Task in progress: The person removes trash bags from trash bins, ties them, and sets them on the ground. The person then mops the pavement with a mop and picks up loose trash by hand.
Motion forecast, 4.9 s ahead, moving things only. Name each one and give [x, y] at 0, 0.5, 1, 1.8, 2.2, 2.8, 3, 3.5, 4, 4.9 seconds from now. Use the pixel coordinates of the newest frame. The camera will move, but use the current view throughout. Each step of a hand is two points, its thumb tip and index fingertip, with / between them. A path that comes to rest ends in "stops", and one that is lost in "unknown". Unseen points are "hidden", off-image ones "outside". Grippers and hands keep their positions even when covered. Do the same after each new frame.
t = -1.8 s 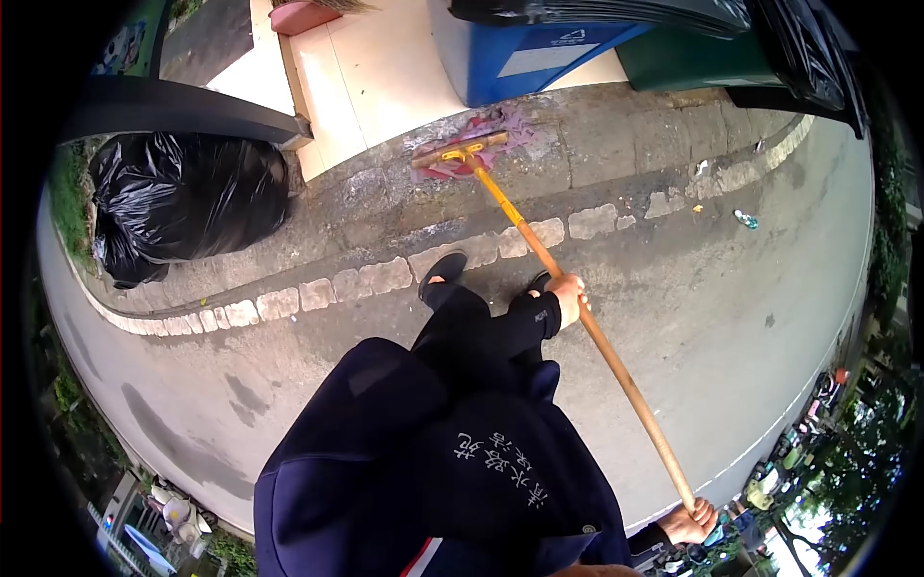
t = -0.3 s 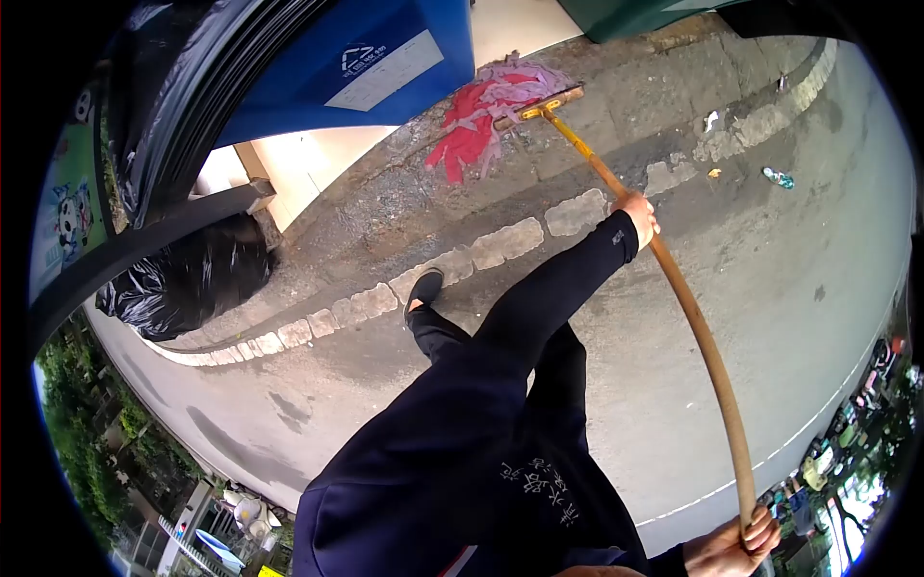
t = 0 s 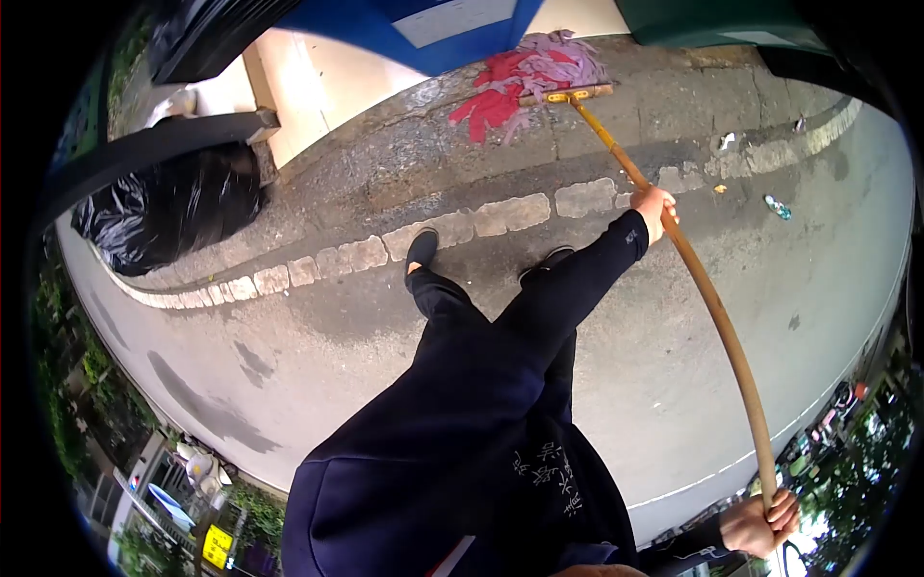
wooden-handled mop with pink and purple strips: [632, 170] [332, 247] [305, 307] [778, 326] [876, 242] [890, 195] [882, 180] [854, 184] [856, 163] [873, 187]
left hand: [668, 199]/[662, 200] [409, 226]/[402, 238] [312, 265]/[311, 274] [705, 245]/[690, 256] [827, 218]/[825, 222] [855, 188]/[856, 189] [837, 163]/[838, 165] [834, 206]/[834, 208] [797, 155]/[799, 157] [870, 211]/[870, 211]
right hand: [799, 513]/[782, 527] [721, 462]/[707, 476] [361, 374]/[379, 379] [847, 498]/[840, 500] unknown

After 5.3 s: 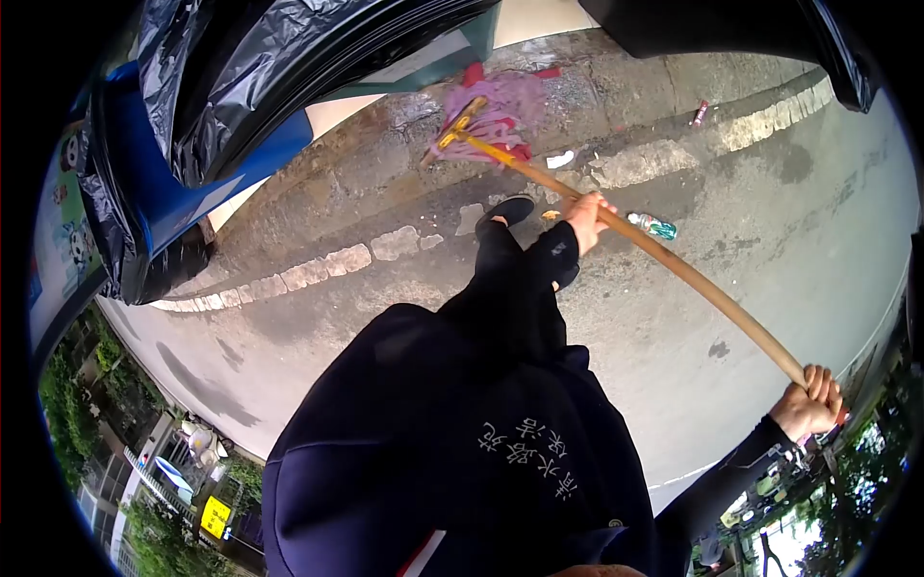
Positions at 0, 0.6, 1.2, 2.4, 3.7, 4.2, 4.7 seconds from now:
wooden-handled mop with pink and purple strips: [546, 180] [593, 237] [823, 257] hidden hidden hidden [892, 213]
black wheeled trash bin: [715, 26] [715, 26] [715, 26] outside outside [725, 4] [725, 4]
left hand: [599, 194]/[598, 200] [545, 207]/[547, 210] [776, 221]/[776, 227] unknown
right hand: [835, 384]/[827, 402] [800, 380]/[798, 387] [873, 411]/[866, 419] unknown

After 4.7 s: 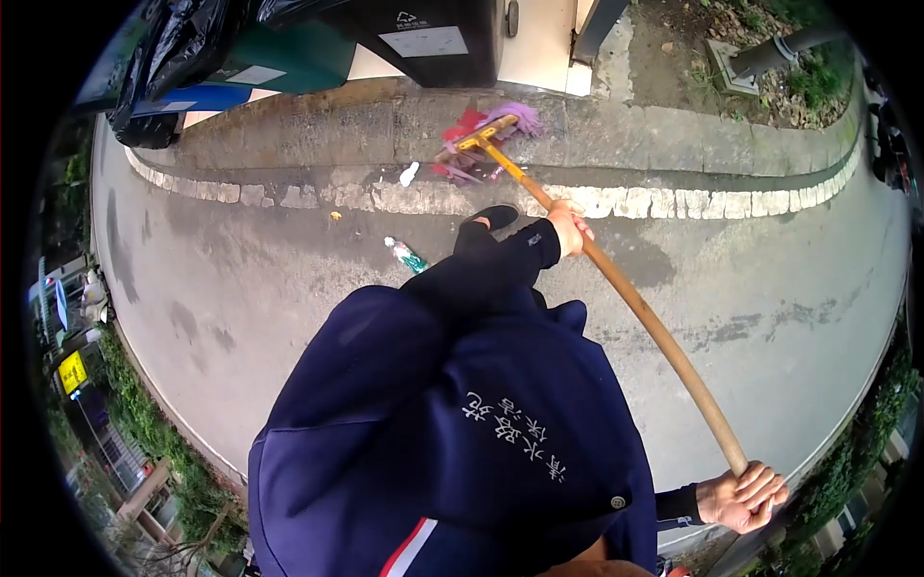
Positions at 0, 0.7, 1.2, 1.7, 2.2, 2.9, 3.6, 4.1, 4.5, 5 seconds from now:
wooden-handled mop with pink and purple strips: [537, 192] [435, 112] [568, 168] [568, 186] [433, 110] [341, 125] [531, 183] [535, 263] [409, 299] [332, 328]
left hand: [578, 208]/[569, 214] [434, 135]/[425, 142] [600, 221]/[590, 224] [642, 263]/[631, 266] [457, 148]/[450, 151] [376, 149]/[370, 157] [560, 197]/[552, 204] [597, 283]/[591, 290] [454, 287]/[452, 296] [359, 318]/[359, 326]
right hand: [773, 495]/[763, 501] [720, 297]/[720, 296] [759, 500]/[750, 505] [734, 535]/[728, 536] [691, 251]/[688, 260] [660, 214]/[659, 226] [779, 367]/[773, 379] [761, 394]/[757, 400] [699, 296]/[695, 303] [541, 291]/[538, 293]

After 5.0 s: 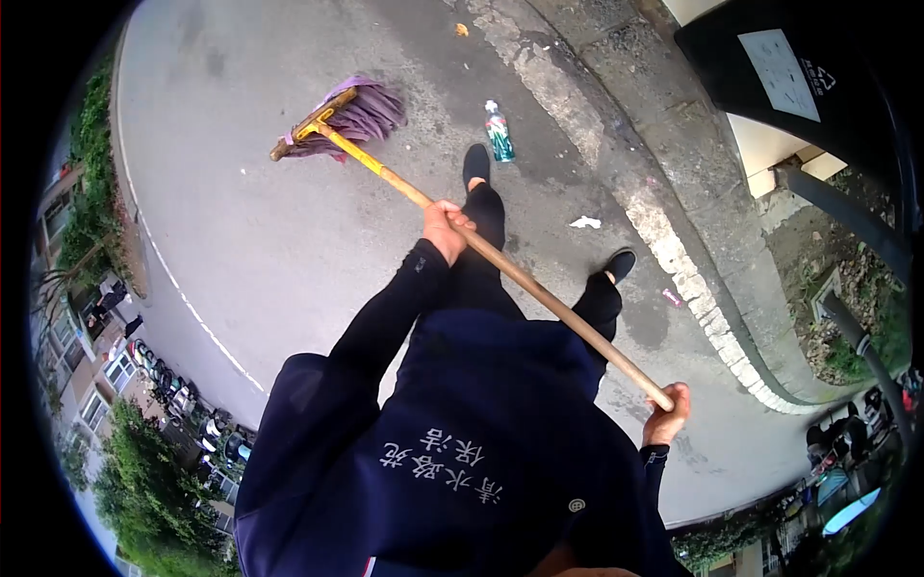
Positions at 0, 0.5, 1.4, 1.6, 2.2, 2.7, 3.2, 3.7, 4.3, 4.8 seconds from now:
wooden-handled mop with pink and purple strips: [411, 192] [462, 195] [530, 215] [537, 214] [530, 206] [505, 189] [480, 188] [440, 174] [421, 125] [429, 108]
crumpled white tissue: [585, 222] [585, 222] [664, 294] [666, 293] [647, 209] [636, 185] [700, 178] hidden hidden hidden
small pink wrapper: [671, 297] [671, 297] [675, 301] [661, 299] [660, 196] [653, 180] [746, 191] hidden hidden hidden
left hand: [453, 204]/[445, 213] [486, 232]/[483, 235] [534, 243]/[532, 244] [541, 242]/[539, 245] [541, 237]/[536, 239] [535, 236]/[527, 236] [526, 221]/[518, 224] [489, 192]/[490, 200] [457, 125]/[460, 129] [461, 99]/[462, 102]
right hand: [678, 391]/[671, 386] [607, 218]/[604, 222] [675, 298]/[673, 299] [671, 295]/[669, 295] [659, 202]/[668, 197] [647, 179]/[656, 178] [730, 188]/[740, 183] unknown

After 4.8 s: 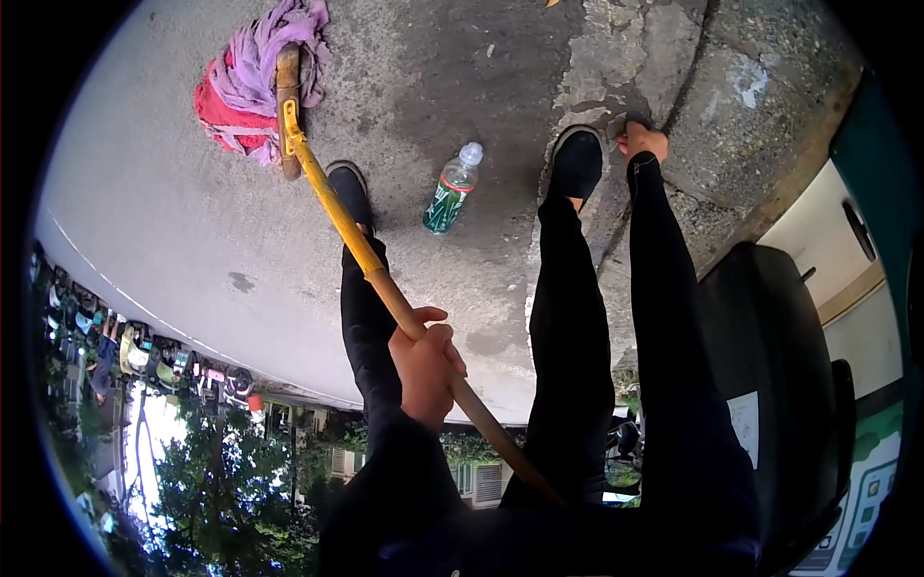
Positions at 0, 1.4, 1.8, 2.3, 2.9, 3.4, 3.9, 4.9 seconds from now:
wooden-handled mop with pink and purple strips: [368, 260] [380, 368] [360, 354] [357, 280] [313, 459] outside hidden hidden
left hand: [447, 330]/[444, 318] [474, 412]/[469, 406] [462, 436]/[451, 421] [449, 415]/[436, 399] [418, 418]/[413, 424] [416, 565]/[407, 572] unknown

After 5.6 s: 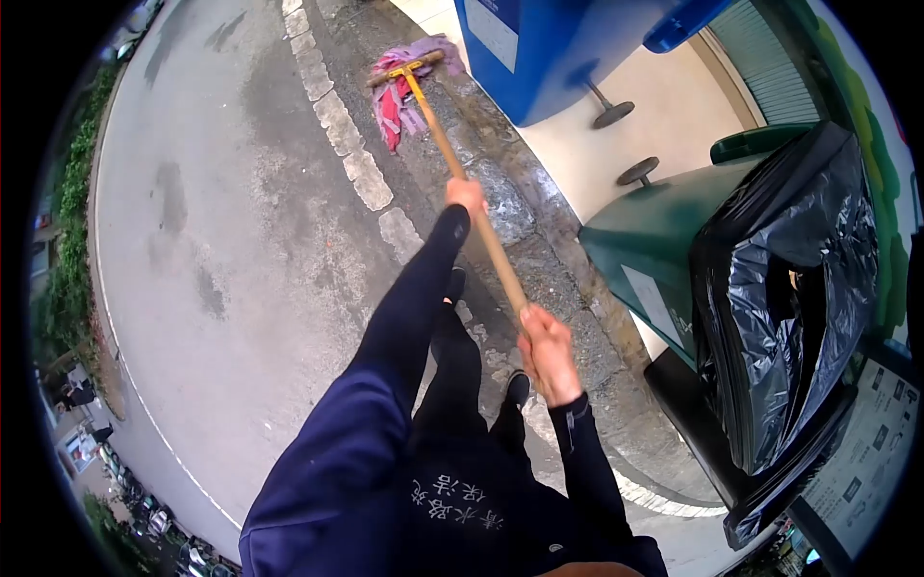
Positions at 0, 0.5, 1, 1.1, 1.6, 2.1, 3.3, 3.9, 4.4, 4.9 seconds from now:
wooden-handled mop with pink and purple strips: [453, 166] [518, 336] [389, 127] [358, 80] [334, 60] [477, 360] [672, 548] outside outside outside
left hand: [479, 183]/[480, 191] [566, 413]/[565, 410] [443, 183]/[440, 187] [407, 121]/[405, 124] [360, 82]/[362, 86] [495, 401]/[492, 403] [636, 507]/[636, 509] [653, 559]/[652, 560] [665, 549]/[665, 550] [696, 540]/[694, 542]
right hand: [531, 316]/[523, 322] [591, 511]/[587, 506] [455, 291]/[456, 294] [393, 185]/[395, 191] [345, 120]/[351, 127] [502, 539]/[500, 535] outside outside outside outside

